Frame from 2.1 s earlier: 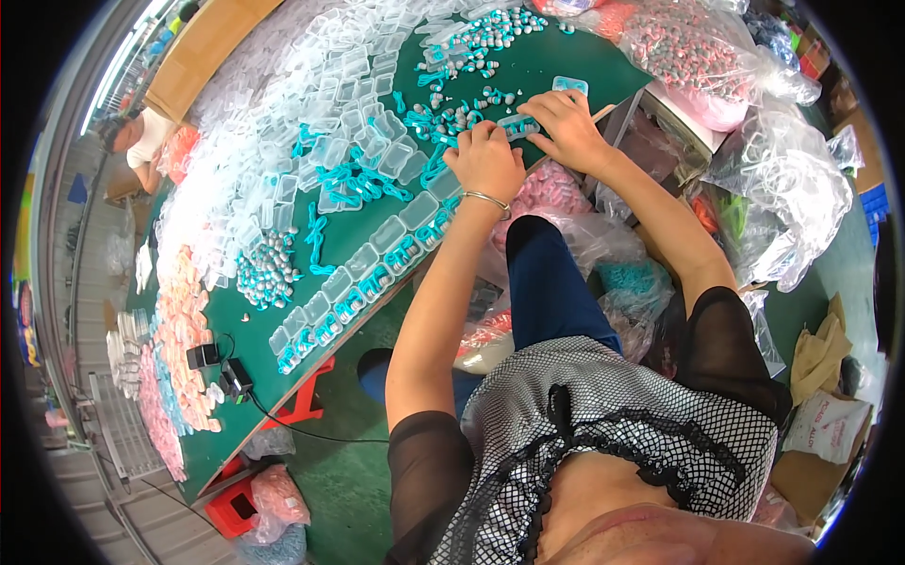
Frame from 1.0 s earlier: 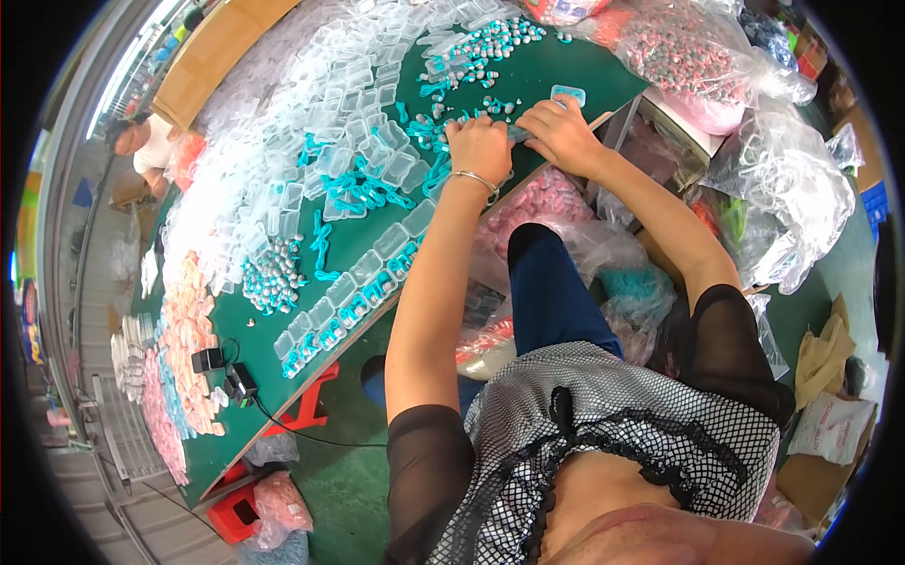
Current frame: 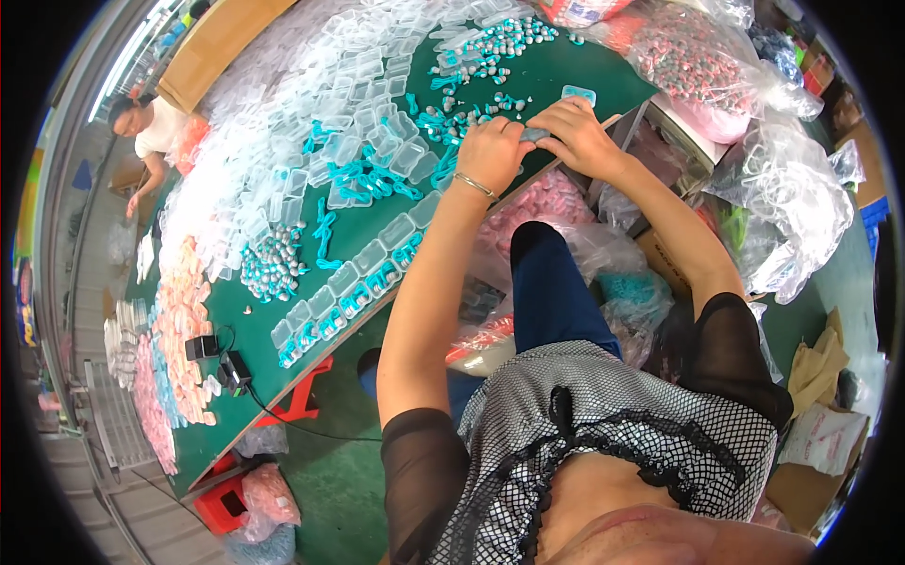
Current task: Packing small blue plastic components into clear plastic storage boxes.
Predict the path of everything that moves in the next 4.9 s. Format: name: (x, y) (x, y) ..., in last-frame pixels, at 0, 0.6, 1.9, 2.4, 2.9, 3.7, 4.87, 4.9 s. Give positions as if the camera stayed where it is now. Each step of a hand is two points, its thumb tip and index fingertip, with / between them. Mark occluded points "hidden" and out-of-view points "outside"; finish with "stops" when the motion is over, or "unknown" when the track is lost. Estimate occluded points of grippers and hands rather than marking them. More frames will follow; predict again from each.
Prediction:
left hand: (528, 147)/(520, 130) (528, 150)/(519, 123) (514, 190)/(500, 148) (516, 187)/(499, 144) (516, 188)/(497, 141) (511, 180)/(504, 161) (498, 208)/(482, 183) (498, 209)/(482, 183)
right hand: (542, 145)/(535, 126) (550, 142)/(543, 124) (532, 167)/(517, 163) (527, 182)/(514, 173) (531, 178)/(515, 164) (525, 171)/(516, 153) (500, 176)/(496, 168) (504, 185)/(499, 177)

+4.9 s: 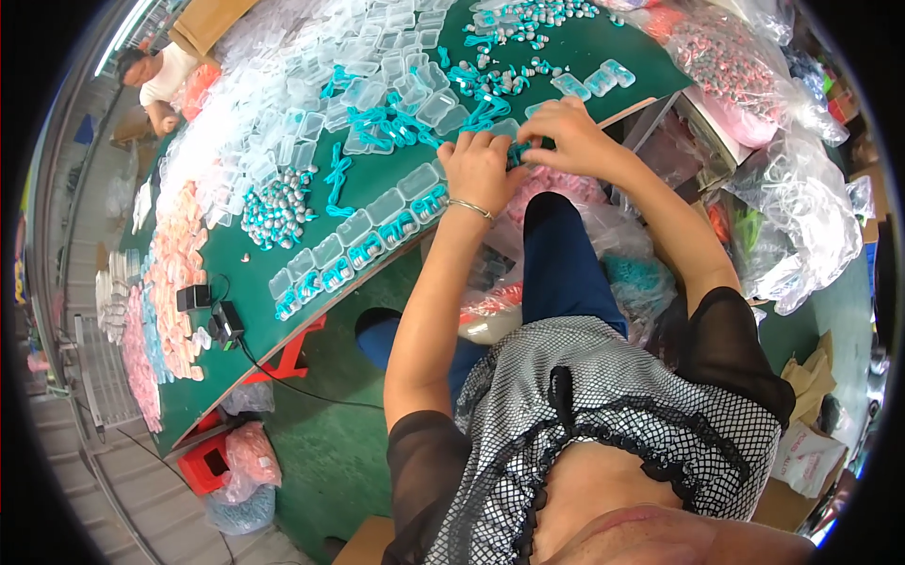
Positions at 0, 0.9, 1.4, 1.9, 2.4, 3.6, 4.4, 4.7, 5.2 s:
left hand: (523, 172)/(510, 144) (525, 173)/(512, 143) (524, 171)/(512, 142) (524, 172)/(512, 141) (521, 165)/(511, 133) (482, 196)/(470, 165) (487, 189)/(470, 148) stops
right hand: (533, 148)/(529, 140) (534, 151)/(537, 148) (535, 150)/(536, 145) (524, 128)/(517, 116) (538, 150)/(529, 134) (488, 146)/(473, 136) (513, 152)/(501, 145) (518, 164)/(505, 155) (525, 181)/(504, 161)

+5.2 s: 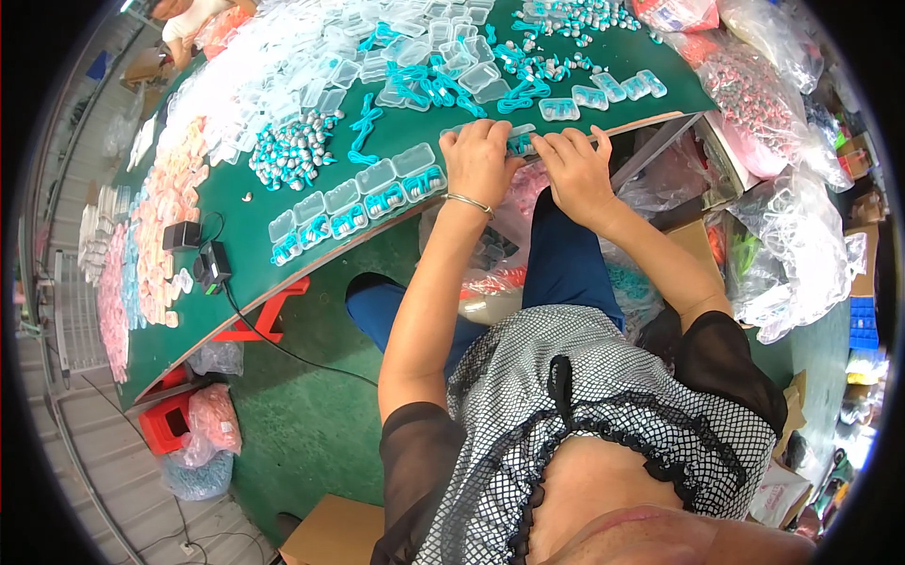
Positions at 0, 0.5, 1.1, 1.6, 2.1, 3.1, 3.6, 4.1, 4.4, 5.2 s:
clear plastic box with blue parts: (520, 141) (524, 136) (529, 117) hidden hidden (522, 120) stops
clear plastic box with blue parts: hidden hidden (470, 146) (476, 149) (480, 159) (484, 135) (486, 123) stops
clear plastic box with blue parts: (419, 172) (419, 172) hidden hidden hidden (422, 170) (435, 167) (441, 164) (439, 169) (431, 171)
left hand: (517, 162)/(508, 126) (517, 148)/(513, 132) (479, 179)/(467, 145) (472, 180)/(462, 150) (473, 174)/(461, 134) (427, 200)/(409, 174) (438, 186)/(420, 160) (444, 170)/(431, 163) (443, 176)/(430, 167) (432, 188)/(413, 169)
right hand: (553, 163)/(537, 139) (532, 143)/(525, 121) (550, 127)/(540, 107) (499, 126)/(491, 111) (492, 153)/(479, 132) (440, 148)/(428, 132) (452, 176)/(433, 155) (454, 163)/(440, 152) (454, 169)/(438, 156) (448, 173)/(437, 157)

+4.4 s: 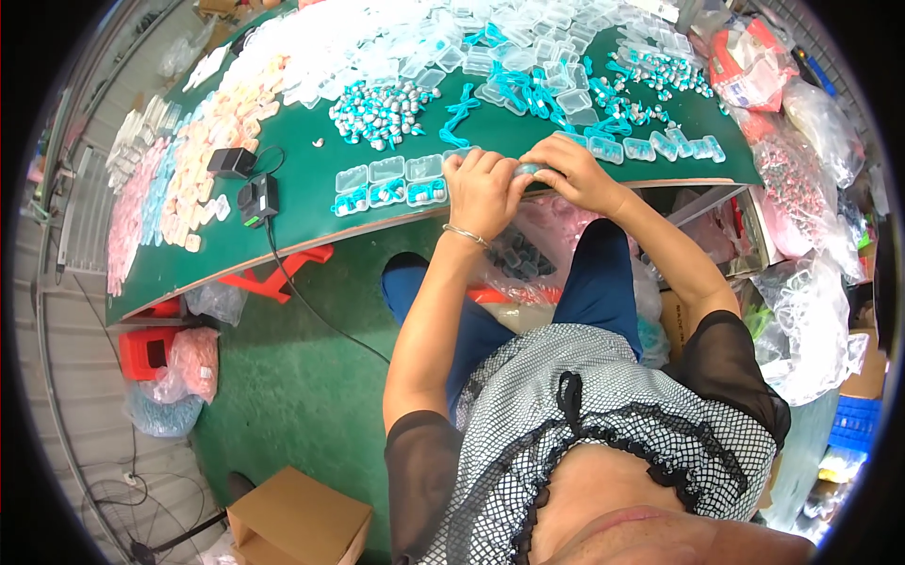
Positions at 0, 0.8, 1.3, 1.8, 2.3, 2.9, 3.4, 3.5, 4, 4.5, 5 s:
clear plastic box with blue parts: (529, 169) (521, 170) (520, 160) (519, 172) (525, 156) (532, 138) stops
clear plastic box with blue parts: (457, 158) (457, 158) (457, 158) (457, 158) (465, 172) (474, 177) (490, 167) (498, 159) (510, 155) stops
clear plastic box with blue parts: (424, 181) (424, 181) (424, 181) (424, 181) (424, 181) (424, 181) (424, 181) (424, 181) (427, 180) (447, 191) (461, 192)
left hand: (525, 178)/(515, 167) (514, 186)/(503, 163) (509, 190)/(493, 153) (516, 187)/(503, 166) (462, 202)/(450, 173) (476, 189)/(465, 164) (481, 190)/(467, 166) (455, 197)/(437, 168) (430, 208)/(412, 193) (450, 202)/(433, 179) (464, 197)/(452, 191)
right hand: (538, 175)/(527, 159) (531, 177)/(526, 160) (534, 169)/(527, 146) (532, 175)/(525, 159) (501, 159)/(494, 143) (492, 188)/(481, 165) (514, 170)/(503, 156) (528, 159)/(511, 147) (442, 165)/(436, 153) (463, 194)/(448, 178) (475, 192)/(463, 181)

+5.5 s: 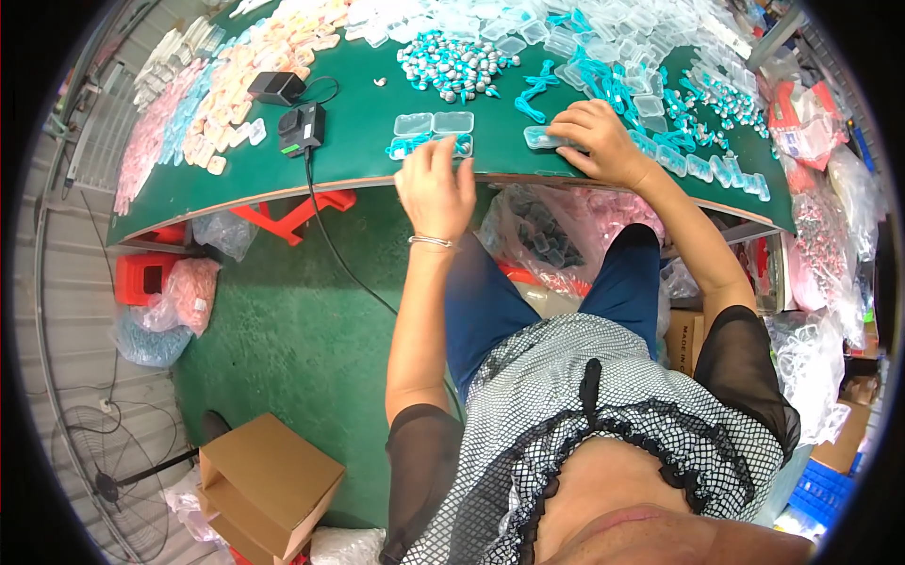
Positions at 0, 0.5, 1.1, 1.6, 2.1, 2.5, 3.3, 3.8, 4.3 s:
clear plastic box with blue parts: (454, 134) (458, 133) (496, 147) (496, 150) (499, 155) (505, 153) (501, 151) (501, 152) (503, 143)
left hand: (472, 163)/(456, 137) (457, 168)/(438, 146) (495, 176)/(494, 158) (499, 179)/(492, 165) (500, 174)/(480, 137) (499, 167)/(488, 145) (503, 167)/(487, 141) (501, 165)/(490, 148) (439, 166)/(421, 139)
right hand: (565, 146)/(556, 131) (473, 119)/(474, 111) (503, 122)/(506, 123) (502, 123)/(505, 122) (514, 138)/(512, 131) (520, 162)/(508, 144) (518, 157)/(505, 132) (513, 157)/(505, 143) (529, 139)/(522, 122)

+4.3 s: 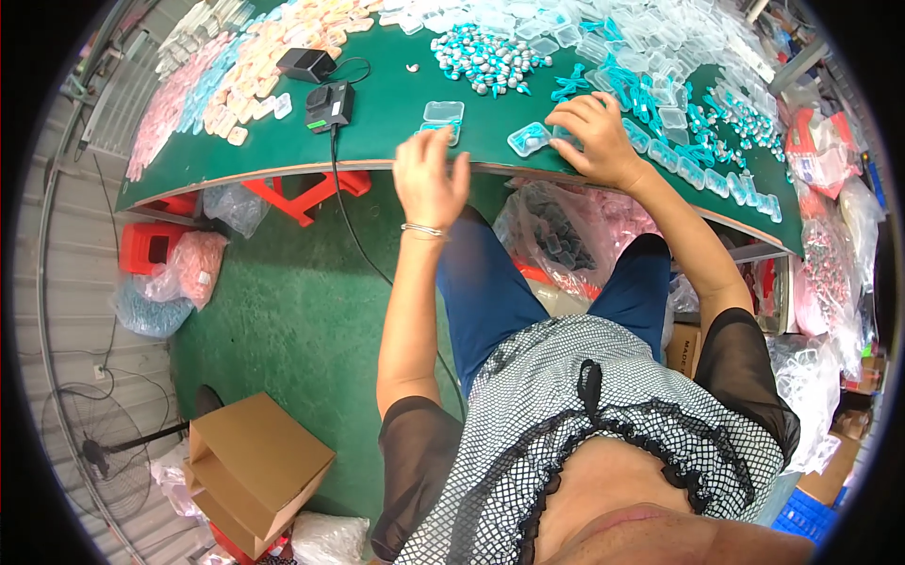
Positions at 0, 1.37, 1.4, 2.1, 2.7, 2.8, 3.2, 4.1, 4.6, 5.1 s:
left hand: (465, 155)/(450, 127) (440, 150)/(416, 118) (441, 150)/(414, 110) (451, 152)/(421, 108) stops
right hand: (555, 138)/(550, 121) (463, 118)/(455, 104) (464, 118)/(456, 105) (487, 135)/(468, 125) (479, 135)/(465, 125) (473, 137)/(461, 129) (473, 138)/(472, 135) (471, 130)/(474, 127) stops

